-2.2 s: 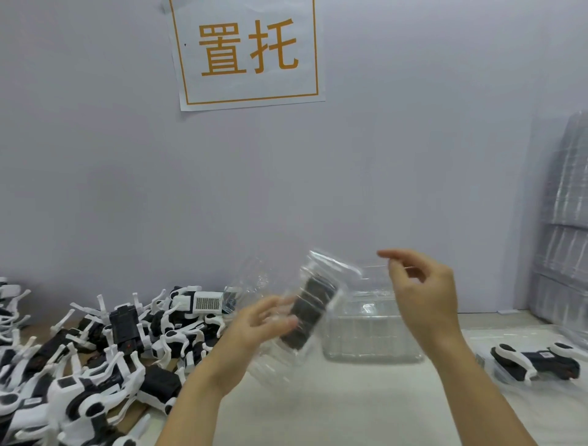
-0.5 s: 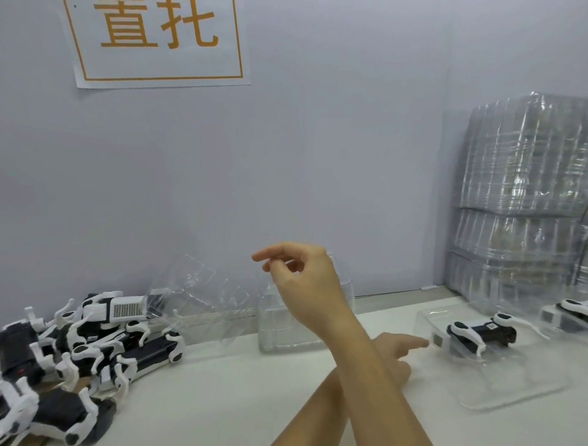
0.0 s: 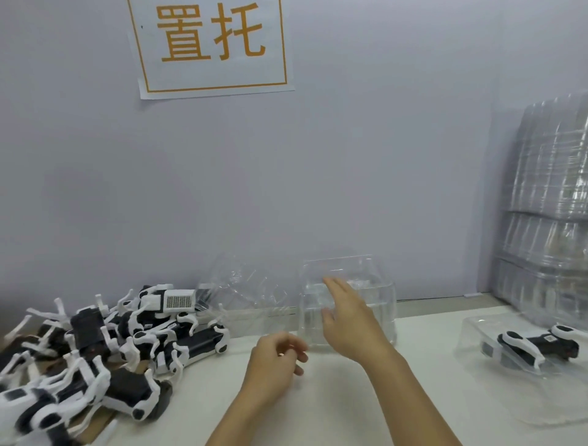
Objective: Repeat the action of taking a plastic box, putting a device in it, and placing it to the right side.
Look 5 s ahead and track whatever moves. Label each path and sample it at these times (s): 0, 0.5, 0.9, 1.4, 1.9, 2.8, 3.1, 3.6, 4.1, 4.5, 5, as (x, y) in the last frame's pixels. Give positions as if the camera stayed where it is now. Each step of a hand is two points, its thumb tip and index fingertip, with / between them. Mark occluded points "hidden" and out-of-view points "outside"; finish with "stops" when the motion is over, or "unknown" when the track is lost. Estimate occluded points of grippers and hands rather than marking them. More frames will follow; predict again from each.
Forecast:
clear plastic tray: (345, 292) (336, 264) (304, 306) (282, 399) (282, 399) (282, 399) (282, 399) (282, 399) (287, 395) stops
black and white robot dog: hidden hidden hidden (171, 339) (168, 306) (277, 267) (288, 302) (309, 291) (283, 315) (281, 347) (315, 302)
left hand: (288, 357)/(310, 354) (273, 313)/(288, 311) (241, 289)/(249, 314) (183, 347)/(192, 335) (167, 297)/(180, 292) (218, 236)/(221, 221) (267, 256)/(281, 247) (248, 312)/(261, 301) (254, 343)/(265, 343) (255, 351)/(269, 346) (254, 346)/(260, 352)
right hand: (324, 308)/(320, 276) (318, 271)/(320, 257) (266, 335)/(274, 320) (267, 350)/(268, 333) (272, 340)/(270, 328) (263, 289)/(277, 266) (278, 300)/(269, 286) (296, 291)/(305, 289) (277, 322)/(274, 306) (274, 359)/(269, 343) (310, 305)/(305, 287)

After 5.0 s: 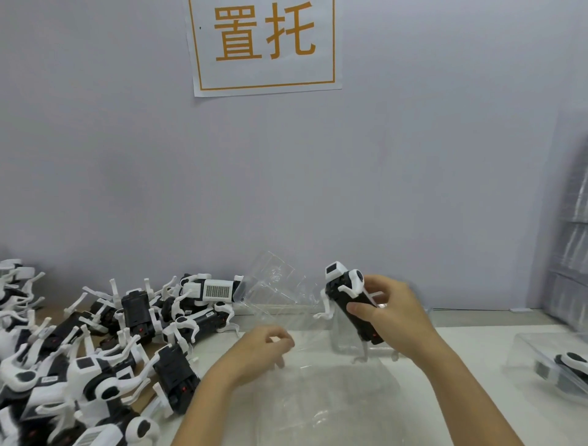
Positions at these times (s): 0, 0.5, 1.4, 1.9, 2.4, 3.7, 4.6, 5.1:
clear plastic tray: (326, 395) (314, 378) (344, 388) (342, 388) stops
black and white robot dog: (354, 302) (363, 293) (330, 328) (331, 347) (333, 358) (340, 363) (340, 361) (332, 365)
left hand: (289, 340)/(294, 347) (283, 359)/(274, 318) (292, 352)/(291, 330) (302, 323)/(307, 317) (299, 349)/(306, 332) (322, 358)/(315, 346) (327, 361)/(319, 343) (296, 342)/(310, 324)
right hand: (349, 304)/(345, 286) (357, 296)/(354, 275) (332, 342)/(317, 329) (323, 359)/(316, 336) (330, 361)/(322, 344) (354, 348)/(356, 329) (366, 350)/(369, 345) (317, 345)/(306, 344)

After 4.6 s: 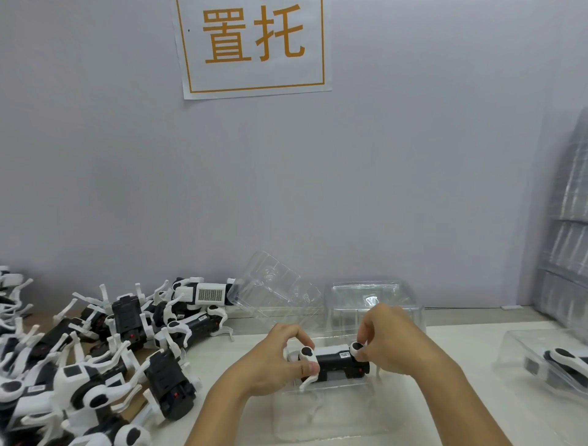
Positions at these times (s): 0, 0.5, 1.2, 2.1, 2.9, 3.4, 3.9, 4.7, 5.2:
clear plastic tray: (334, 389) (332, 392) (341, 391) (330, 305) (277, 281) (303, 330) (535, 378) stops
black and white robot dog: (334, 362) (326, 366) (339, 363) (327, 286) (290, 275) (310, 314) (554, 364) stops
left hand: (320, 362)/(312, 344) (290, 344)/(303, 325) (367, 391)/(358, 335) (351, 346)/(341, 280) (252, 270)/(294, 266) (305, 310)/(317, 295) (355, 335)/(347, 310) (234, 306)/(243, 300) (261, 323)/(265, 312)
right hand: (359, 351)/(362, 345) (310, 347)/(299, 346) (379, 303)/(353, 301) (365, 276)/(367, 263) (364, 282)/(352, 276) (373, 282)/(360, 279) (374, 283)/(357, 278) (295, 339)/(311, 319) (422, 326)/(436, 320)

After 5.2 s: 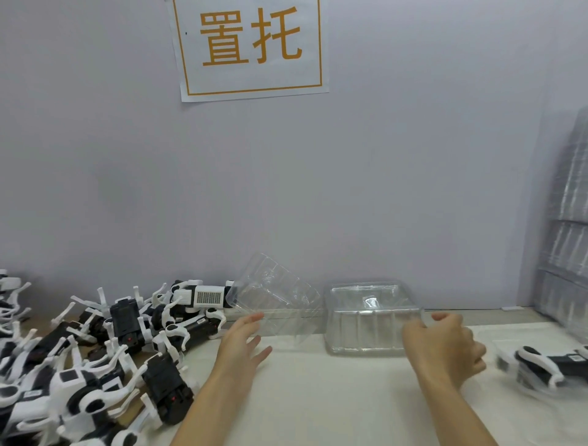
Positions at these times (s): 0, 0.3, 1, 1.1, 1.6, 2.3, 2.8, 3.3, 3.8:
clear plastic tray: (275, 294) (275, 294) (280, 261) (288, 257) (313, 284) (303, 324) (291, 328) (315, 394) (315, 394)
black and white robot dog: (168, 389) (168, 389) (168, 389) (168, 389) (168, 389) (168, 389) (168, 389) (168, 389) (166, 375)
left hand: (259, 326)/(264, 315) (261, 313)/(257, 308) (283, 290)/(288, 278) (288, 297)/(299, 282) (284, 311)/(308, 310) (258, 301)/(282, 323) (252, 310)/(268, 297) (264, 321)/(257, 300) (186, 345)/(186, 339)
right hand: (421, 328)/(436, 322) (386, 316)/(380, 300) (349, 303)/(335, 298) (378, 285)/(351, 283) (365, 276)/(369, 258) (342, 293)/(339, 289) (338, 291)/(350, 291) (324, 353)/(319, 333) (341, 356)/(325, 337)

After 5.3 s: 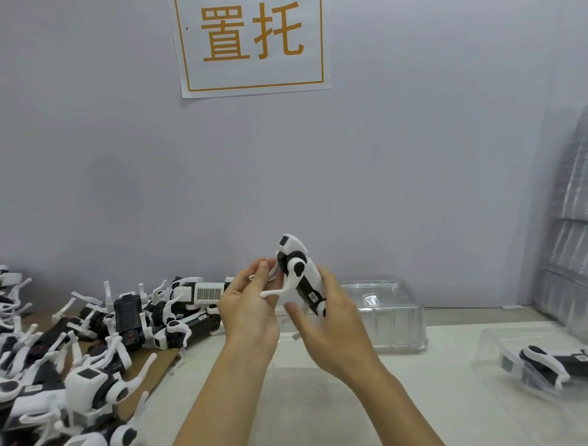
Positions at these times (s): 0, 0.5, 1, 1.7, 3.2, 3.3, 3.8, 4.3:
black and white robot dog: (301, 276) (334, 289) (310, 351) (312, 357) (318, 362) (318, 363) (312, 364) (323, 359)
left hand: (269, 265)/(268, 260) (273, 353)/(288, 341) (276, 338)/(291, 336) (280, 346)/(288, 333) (310, 343)/(303, 347) (311, 342)/(303, 344) (275, 314)/(290, 324) (254, 323)/(264, 325)
right hand: (286, 302)/(299, 275) (334, 298)/(334, 285) (318, 351)/(307, 335) (317, 356)/(315, 342) (338, 344)/(345, 344) (338, 347)/(345, 345) (284, 357)/(278, 340) (248, 352)/(243, 332)

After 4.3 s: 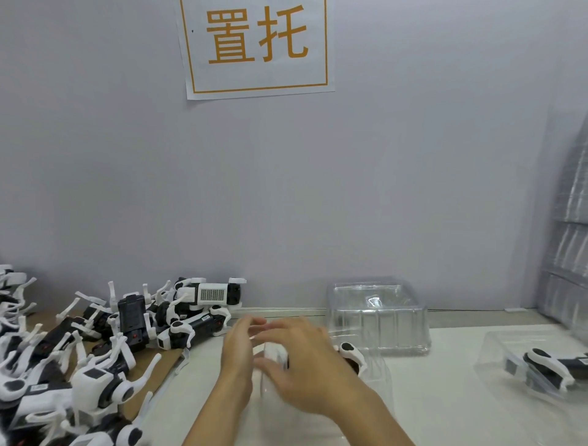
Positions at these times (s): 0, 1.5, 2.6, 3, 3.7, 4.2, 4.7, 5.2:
stack of clear plastic trays: (378, 316) (378, 316) (337, 309) (333, 311) (333, 311) (324, 323) (359, 321) (359, 321)
clear plastic tray: hidden hidden hidden hidden hidden (384, 262) (346, 258) (332, 257)
left hand: (258, 324)/(268, 326) (244, 336)/(254, 333) (288, 305)/(294, 316) (284, 317)/(288, 321) (286, 314)/(291, 322) (271, 339)/(278, 351) (287, 315)/(299, 315) (311, 269)/(322, 268)
right hand: (253, 353)/(247, 332) (415, 336)/(410, 333) (320, 310)/(326, 300) (333, 302)/(336, 293) (329, 307)/(331, 302) (386, 252)/(389, 253) (353, 251)/(357, 256) (331, 258)/(337, 256)

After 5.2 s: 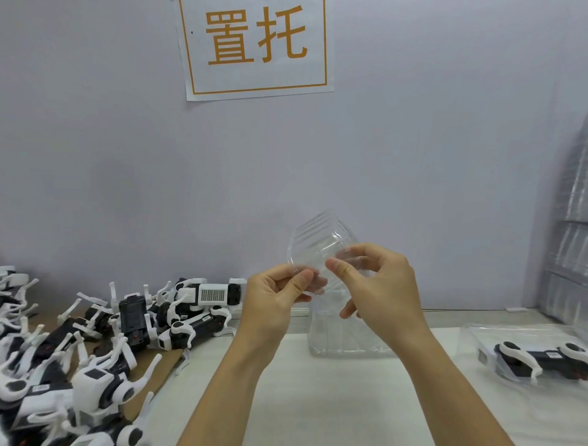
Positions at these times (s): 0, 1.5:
clear plastic tray: (331, 257) (405, 225)
left hand: (310, 269)/(321, 268) (305, 309)/(307, 322)
right hand: (330, 259)/(336, 256) (421, 217)/(414, 221)

